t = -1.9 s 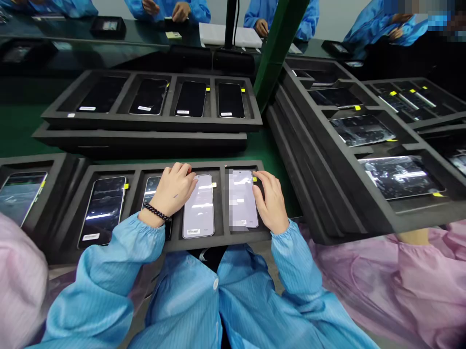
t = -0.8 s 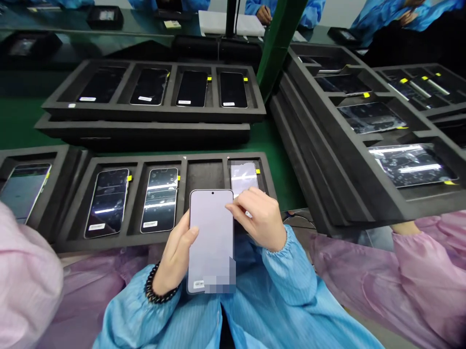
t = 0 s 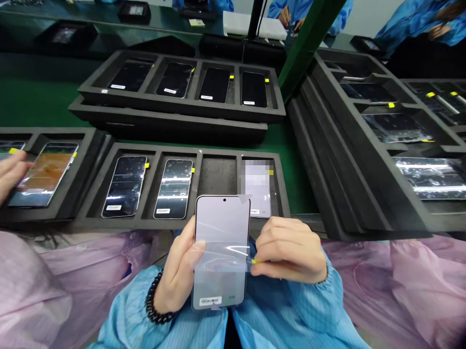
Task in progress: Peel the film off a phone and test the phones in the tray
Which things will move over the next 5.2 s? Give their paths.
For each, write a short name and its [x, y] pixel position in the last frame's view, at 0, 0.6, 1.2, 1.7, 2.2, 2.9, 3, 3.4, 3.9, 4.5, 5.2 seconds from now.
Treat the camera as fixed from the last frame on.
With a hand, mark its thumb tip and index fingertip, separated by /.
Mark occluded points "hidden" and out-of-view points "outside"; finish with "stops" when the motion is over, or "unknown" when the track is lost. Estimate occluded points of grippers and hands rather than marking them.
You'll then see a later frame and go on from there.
smartphone with pale lilac screen: [221, 251] [236, 246] [231, 248] [232, 250] [217, 230] [218, 190] stops
clear screen film with yellow tab: [221, 269] [226, 252] [192, 233] [179, 231] [217, 230] [218, 190] stops
left hand: [204, 234]/[216, 211] [231, 230]/[233, 214] [225, 221]/[233, 204] [223, 215]/[233, 209] [208, 203]/[217, 199] [182, 206]/[194, 182] [191, 228]/[204, 204] [201, 236]/[209, 209] stops
right hand: [249, 273]/[252, 265] [234, 214]/[236, 222] [246, 192]/[222, 193] [242, 179]/[220, 189] [285, 177]/[268, 174] [270, 223]/[263, 210] [263, 227]/[257, 213] [254, 225]/[248, 209] stops

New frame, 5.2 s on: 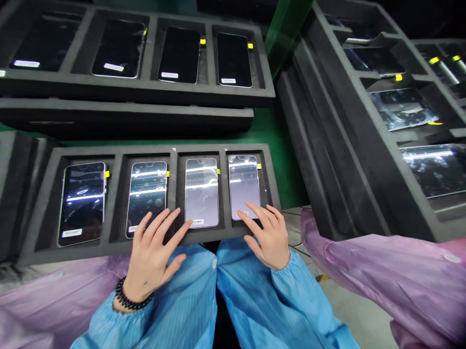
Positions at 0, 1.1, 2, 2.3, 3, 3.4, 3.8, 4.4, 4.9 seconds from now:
black foam four-slot tray: [173, 197] [173, 197] [173, 197] [173, 197] [173, 197] [173, 197] [173, 197] [179, 193] [203, 189]
left hand: [186, 254]/[191, 220] [204, 203]/[212, 182] [188, 220]/[204, 200] [177, 220]/[187, 197] [206, 213]/[214, 189] [203, 210]/[209, 186] [209, 212]/[215, 186] [35, 192]/[51, 181] [106, 209]/[69, 192]
right hand: [246, 233]/[238, 213] [265, 193]/[258, 179] [270, 202]/[259, 192] [270, 201]/[257, 193] [271, 201]/[258, 194] [271, 201]/[258, 195] [272, 201]/[260, 195] [253, 220]/[241, 203] [288, 180]/[290, 165]

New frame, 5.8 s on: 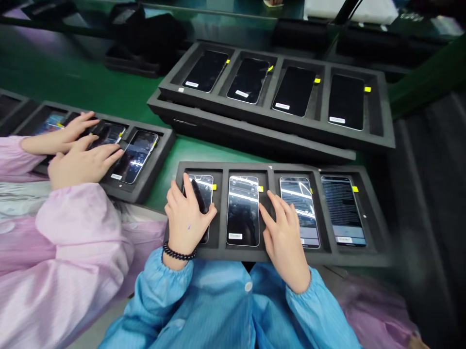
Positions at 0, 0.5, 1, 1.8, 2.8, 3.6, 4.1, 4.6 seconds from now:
left hand: [210, 201]/[184, 175] [209, 200]/[184, 174] [176, 235]/[170, 206] [186, 223]/[195, 200] [189, 211]/[198, 191] [185, 208]/[189, 182] [183, 207]/[187, 185] [94, 183]/[120, 160]
right hand: [275, 228]/[257, 207] [275, 226]/[257, 200] [276, 230]/[257, 200] [252, 223]/[247, 205] [270, 201]/[258, 191] [272, 203]/[258, 194] [253, 201]/[244, 200] [187, 196]/[186, 182]

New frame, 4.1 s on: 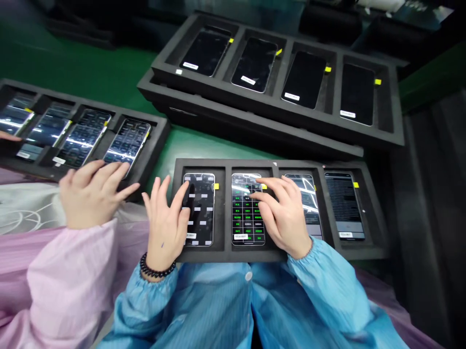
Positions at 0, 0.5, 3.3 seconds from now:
left hand: [185, 206]/[187, 182] [80, 181]/[110, 153] [136, 182]/[148, 161]
right hand: [261, 200]/[251, 198] [189, 194]/[186, 178] [195, 268]/[187, 245]

